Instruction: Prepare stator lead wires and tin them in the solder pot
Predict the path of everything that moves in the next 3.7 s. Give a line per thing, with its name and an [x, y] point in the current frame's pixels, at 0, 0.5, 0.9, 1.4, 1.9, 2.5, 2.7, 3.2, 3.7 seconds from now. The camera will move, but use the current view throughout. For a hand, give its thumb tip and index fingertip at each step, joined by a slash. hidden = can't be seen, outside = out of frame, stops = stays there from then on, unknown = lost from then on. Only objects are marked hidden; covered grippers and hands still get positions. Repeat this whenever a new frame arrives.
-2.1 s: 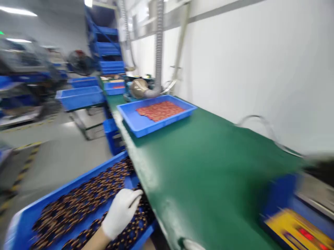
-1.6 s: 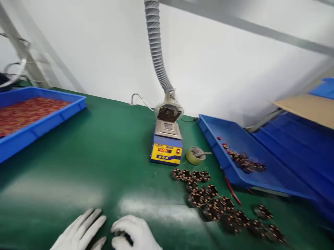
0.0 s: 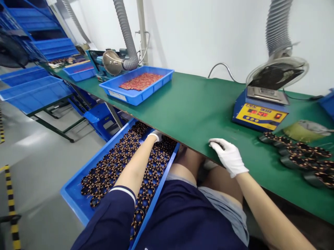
bunch of copper-wound stators: hidden hidden [150, 137] [147, 137] [141, 140] [202, 110] stops
bunch of copper-wound stators: hidden hidden hidden hidden hidden hidden hidden [158, 143] [182, 115]
left hand: [165, 139]/[164, 136] [161, 132]/[161, 130] [155, 124]/[155, 126] [149, 124]/[149, 125] [147, 128]/[147, 128] [189, 105]/[187, 106] [163, 136]/[162, 135] [161, 136]/[160, 137] [183, 118]/[185, 115]
right hand: [210, 142]/[207, 142] [214, 140]/[209, 141] [216, 140]/[209, 141] [217, 139]/[210, 140] [218, 138]/[211, 139] [216, 139]/[210, 141] [216, 138]/[209, 141] [217, 138]/[210, 140] [220, 135]/[211, 139]

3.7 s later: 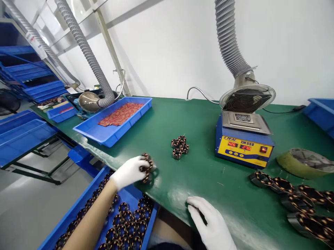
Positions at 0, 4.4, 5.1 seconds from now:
bunch of copper-wound stators: [148, 168] [173, 152] [173, 152]
bunch of copper-wound stators: hidden outside [171, 138]
left hand: [150, 172]/[151, 168] outside [167, 147]/[173, 143]

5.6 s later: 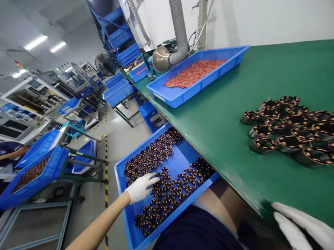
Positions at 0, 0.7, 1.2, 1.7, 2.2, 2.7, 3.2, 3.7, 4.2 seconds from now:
bunch of copper-wound stators: [157, 186] [169, 166] [285, 106] stops
bunch of copper-wound stators: hidden hidden hidden [168, 172] [184, 158] [186, 160] [178, 168] [197, 153] [190, 152]
left hand: [150, 188]/[159, 178] [160, 168]/[171, 170] [232, 122]/[242, 115] [167, 174]/[168, 170] [183, 165]/[185, 161] [186, 168]/[186, 160] [179, 173]/[178, 168] [203, 154]/[204, 149] [196, 153]/[195, 149]

